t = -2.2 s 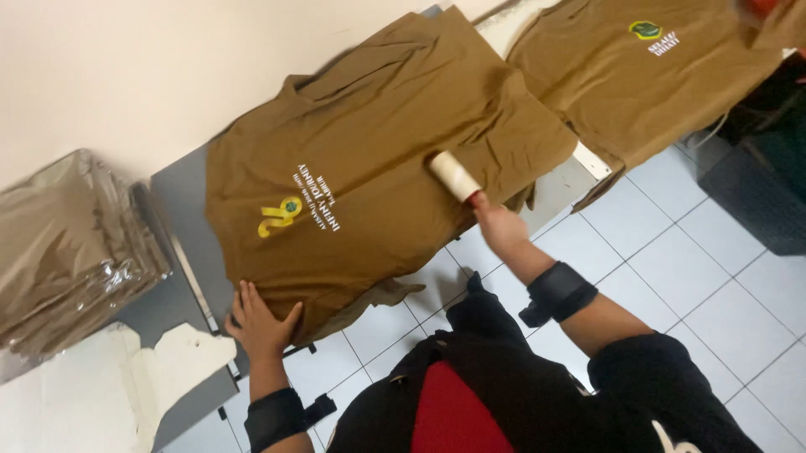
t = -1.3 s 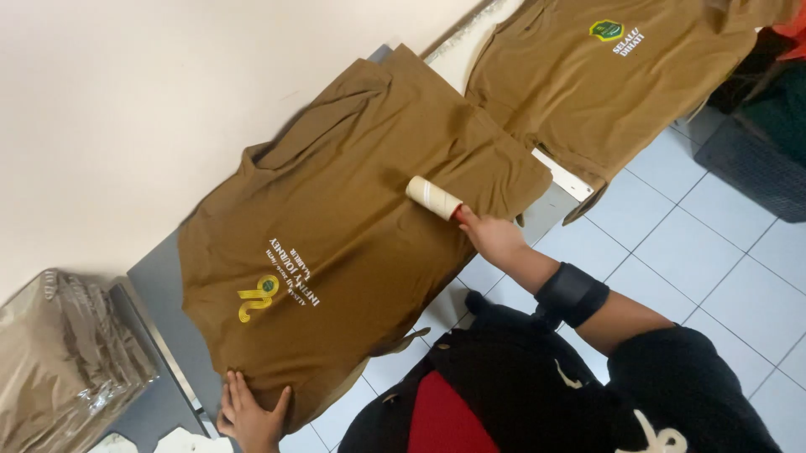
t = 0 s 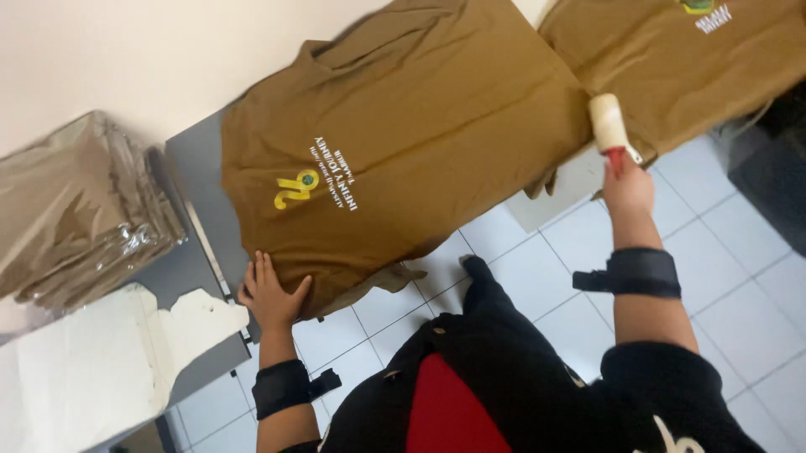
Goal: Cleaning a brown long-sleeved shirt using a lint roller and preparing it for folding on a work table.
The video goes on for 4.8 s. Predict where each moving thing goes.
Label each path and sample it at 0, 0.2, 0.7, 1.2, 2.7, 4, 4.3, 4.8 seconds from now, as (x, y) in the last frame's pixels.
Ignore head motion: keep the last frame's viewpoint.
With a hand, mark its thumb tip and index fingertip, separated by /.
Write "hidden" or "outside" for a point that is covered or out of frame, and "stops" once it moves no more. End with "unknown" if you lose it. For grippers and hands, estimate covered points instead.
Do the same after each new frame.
lint roller with red handle: (612, 137) (622, 150) (519, 147) (483, 172) (535, 142) (417, 181) (324, 244) (542, 120)
brown long-sleeved shirt with yellow 26 print: (401, 148) (401, 149) (392, 143) (402, 159) (399, 173) (400, 176) (402, 155) (422, 157)
left hand: (309, 281)/(263, 257) (304, 285)/(273, 263) (286, 277)/(266, 258) (294, 274)/(272, 246) stops
right hand: (607, 163)/(619, 156) (613, 176)/(624, 180) (524, 171)/(533, 156) (494, 199)/(503, 192) (533, 166)/(553, 155) (425, 206)/(438, 199) (348, 258)/(354, 249) (535, 143)/(554, 138)

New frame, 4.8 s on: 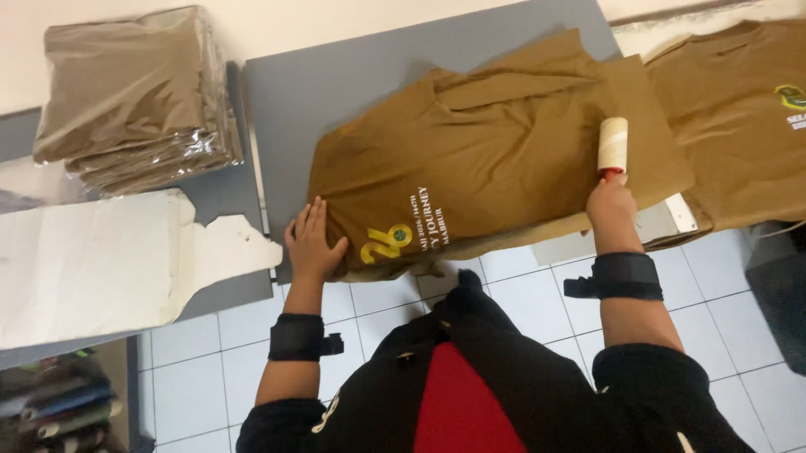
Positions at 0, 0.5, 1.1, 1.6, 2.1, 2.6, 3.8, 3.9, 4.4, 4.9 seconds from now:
lint roller with red handle: (612, 160) (584, 167) (555, 152) (597, 139) (621, 122) (557, 160) (400, 203) (404, 171) (371, 195) (404, 155)
brown long-sleeved shirt with yellow 26 print: (497, 161) (490, 167) (485, 169) (479, 180) (473, 180) (493, 163) (470, 169) (470, 168) (465, 167) (465, 164)
right hand: (600, 179)/(618, 180) (586, 191)/(598, 191) (578, 163)/(585, 159) (620, 152)/(631, 150) (629, 138)/(642, 138) (570, 178)/(582, 176) (416, 212)/(423, 202) (418, 189)/(428, 178) (384, 207)/(392, 196) (421, 172)/(430, 161)

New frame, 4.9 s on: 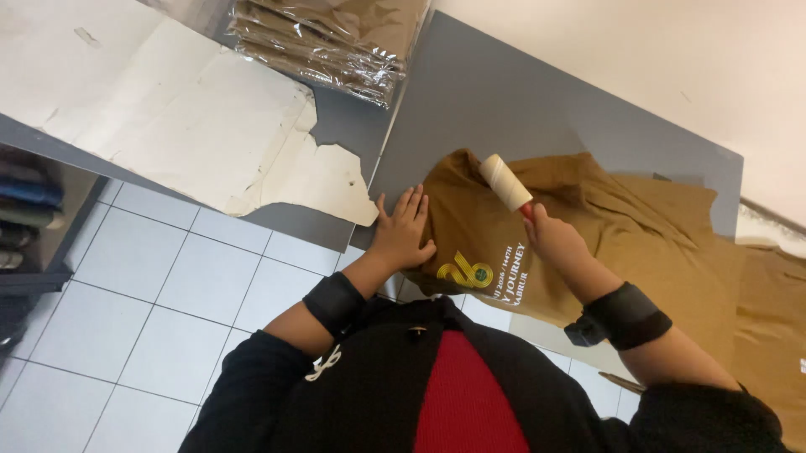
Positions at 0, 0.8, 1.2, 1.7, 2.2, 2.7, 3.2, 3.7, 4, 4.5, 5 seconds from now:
lint roller with red handle: (515, 195) (766, 255) (761, 255) (759, 235) stops
brown long-sleeved shirt with yellow 26 print: (586, 249) (589, 256) (565, 257) (571, 254) (574, 255) (577, 243) (569, 227) (551, 222) (579, 214) stops
left hand: (431, 246)/(423, 200) (429, 239)/(433, 198) (422, 239)/(430, 197) (438, 222)/(434, 191) (452, 182)/(437, 161) (458, 167)/(434, 136) (475, 106)/(451, 64) (475, 94)/(466, 58) (476, 80)/(460, 41) (469, 198)/(460, 153) (465, 197)/(445, 139)
right hand: (527, 222)/(539, 217) (756, 271)/(775, 275) (776, 262)/(793, 264) outside (681, 277)/(696, 261) (668, 260)/(703, 222) (660, 218)/(685, 188) (649, 196)/(658, 173) (674, 186)/(713, 164) (654, 327)/(674, 295) (668, 317)/(684, 292)

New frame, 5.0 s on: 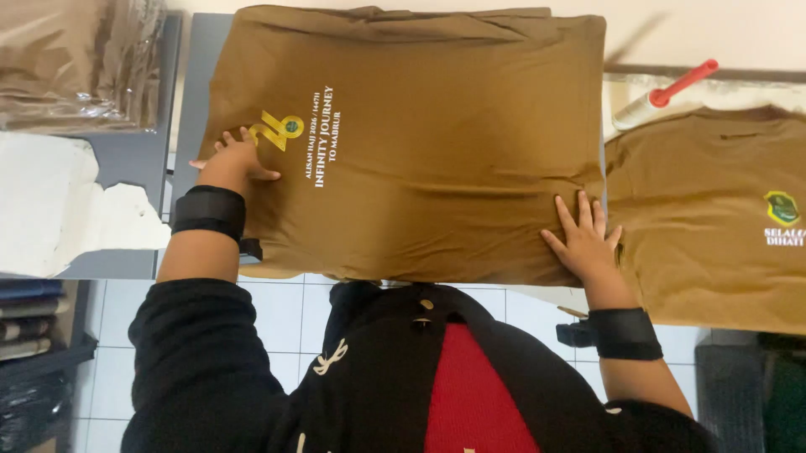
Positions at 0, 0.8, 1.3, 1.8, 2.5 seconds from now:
brown long-sleeved shirt with yellow 26 print: (409, 148) (412, 138) (417, 165) (420, 151) (405, 137)
left hand: (281, 179)/(240, 126) (282, 179)/(244, 115) (283, 173)/(243, 108) (266, 108)/(229, 84) (289, 70)/(248, 16)
right hand: (544, 234)/(561, 198) (562, 181)/(579, 135) (562, 163)/(560, 84) (565, 148)/(562, 75) (540, 82)/(562, 17)

